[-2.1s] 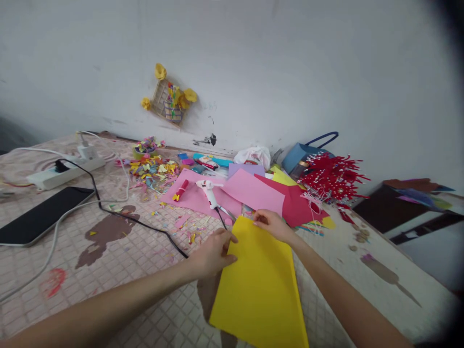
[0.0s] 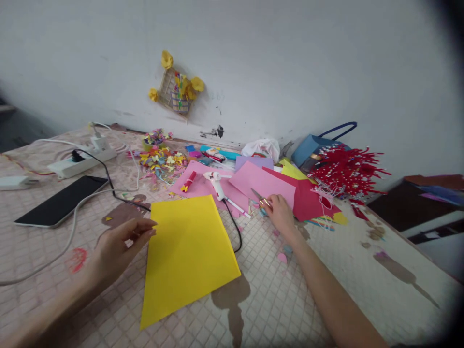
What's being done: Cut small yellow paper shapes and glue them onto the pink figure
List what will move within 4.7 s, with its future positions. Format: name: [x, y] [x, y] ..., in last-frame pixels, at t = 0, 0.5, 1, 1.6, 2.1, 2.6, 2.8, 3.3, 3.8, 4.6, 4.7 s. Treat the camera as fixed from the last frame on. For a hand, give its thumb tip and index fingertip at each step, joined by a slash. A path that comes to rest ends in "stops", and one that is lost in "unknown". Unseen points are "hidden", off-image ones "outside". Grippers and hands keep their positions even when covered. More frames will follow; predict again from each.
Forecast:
left hand: [154, 234]/[154, 227] [150, 247]/[153, 237] [149, 247]/[151, 246] [166, 319]/[178, 282] [155, 318]/[164, 279] [153, 314]/[161, 279] [144, 289]/[151, 283] [163, 272]/[162, 270] [181, 247]/[185, 239] [163, 237]/[167, 230] [158, 236]/[161, 228]
right hand: [266, 203]/[267, 202] [238, 252]/[226, 247] [237, 264]/[222, 263] [237, 266]/[224, 264] [236, 273]/[227, 275] [236, 275]/[226, 270] [239, 273]/[226, 267] [245, 258]/[242, 262] [193, 269]/[189, 253] [244, 220]/[245, 224] [238, 229]/[237, 223]

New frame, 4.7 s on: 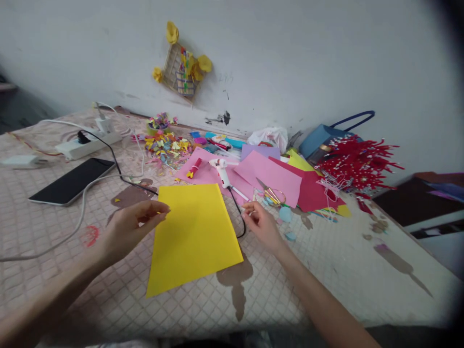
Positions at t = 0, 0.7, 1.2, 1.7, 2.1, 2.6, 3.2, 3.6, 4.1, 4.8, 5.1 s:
yellow paper sheet: [194, 233] [194, 233] [195, 228] [198, 225] [198, 226] [197, 229] [197, 226] stops
left hand: [166, 218]/[169, 211] [173, 245]/[177, 226] [168, 299]/[180, 259] [158, 258]/[156, 246] [160, 255]/[158, 240] [162, 271]/[159, 273] [163, 257]/[152, 266] [162, 258]/[151, 267] [199, 305]/[220, 288] [203, 309]/[223, 284] [200, 312]/[220, 285]
right hand: [244, 215]/[243, 209] [245, 229]/[236, 221] [238, 253]/[231, 252] [231, 256]/[229, 250] [231, 258]/[229, 248] [227, 271]/[230, 273] [231, 259]/[235, 266] [233, 259]/[239, 268] [232, 259]/[236, 267] [232, 262]/[231, 264] [234, 263]/[236, 268]

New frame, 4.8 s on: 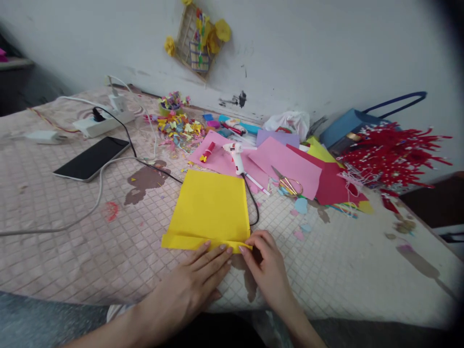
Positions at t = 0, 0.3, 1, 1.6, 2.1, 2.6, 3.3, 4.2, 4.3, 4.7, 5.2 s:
left hand: [216, 286]/[236, 266] [212, 288]/[233, 267] [204, 287]/[228, 264] [174, 257]/[187, 235] [173, 238]/[168, 244] [174, 238]/[162, 244] [179, 254]/[210, 253] unknown
right hand: [245, 247]/[244, 248] [246, 247]/[249, 253] [246, 246]/[249, 254] [247, 246]/[250, 254] [248, 246]/[251, 255] [252, 249]/[251, 242] [231, 271]/[215, 247] [272, 283]/[263, 254] [273, 281]/[264, 251] [249, 290]/[245, 254] [291, 191]/[292, 188]

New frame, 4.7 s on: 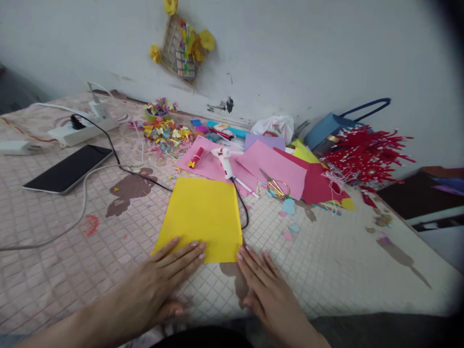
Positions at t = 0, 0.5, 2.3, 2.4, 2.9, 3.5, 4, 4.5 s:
gold-handled scissors: [273, 186] [275, 185] [270, 225] [266, 239] [265, 266] [266, 269] [267, 268] [273, 259]
left hand: [186, 304]/[208, 263] [155, 288]/[174, 253] [179, 193]/[175, 190] [183, 207]/[183, 202] [214, 251]/[226, 247] [222, 258]/[247, 255] [222, 261]/[248, 260] [231, 243]/[245, 237]
right hand: [241, 298]/[235, 260] [278, 193]/[279, 190] [266, 231]/[268, 223] [265, 247]/[267, 238] [270, 286]/[276, 270] [270, 284]/[276, 269] [271, 286]/[277, 268] [277, 270]/[282, 259]

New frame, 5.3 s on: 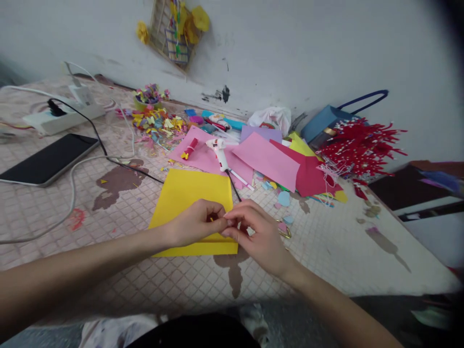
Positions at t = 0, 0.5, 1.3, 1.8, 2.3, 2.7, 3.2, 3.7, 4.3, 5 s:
gold-handled scissors: [283, 232] [283, 232] [283, 232] [283, 232] [283, 232] [283, 232] [283, 232] [283, 232] [275, 227] [268, 249]
left hand: [232, 222]/[227, 231] [231, 213]/[228, 216] [221, 191]/[222, 199] [223, 203]/[219, 208] [219, 192]/[216, 205] [221, 201]/[224, 206] [176, 153]/[171, 162] [201, 193]/[206, 189] [208, 258]/[237, 258] [216, 245]/[242, 240]
right hand: [225, 230]/[225, 222] [245, 191]/[243, 206] [239, 188]/[234, 198] [228, 198]/[226, 208] [237, 192]/[231, 203] [229, 197]/[226, 207] [256, 184]/[257, 184] [273, 217]/[273, 214] [280, 235]/[281, 234] [273, 263]/[275, 251]

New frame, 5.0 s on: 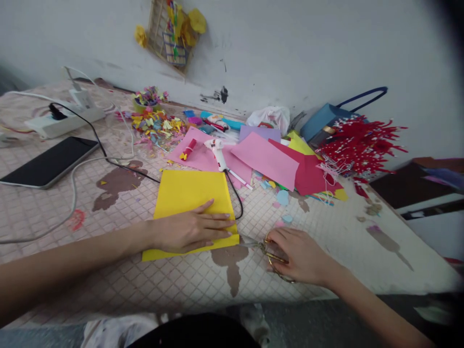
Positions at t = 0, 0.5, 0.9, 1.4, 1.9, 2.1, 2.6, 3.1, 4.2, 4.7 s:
gold-handled scissors: [265, 247] [264, 244] [258, 247] [260, 246] [260, 245] [260, 244] [258, 246] [257, 245] [251, 247] [251, 247]
right hand: [272, 262]/[273, 251] [272, 260]/[275, 246] [265, 263]/[270, 247] [267, 261]/[269, 245] [266, 258]/[273, 245] [266, 256]/[273, 245] [267, 256]/[271, 245] [264, 256]/[270, 245] [262, 262]/[265, 247] [259, 261]/[264, 248]

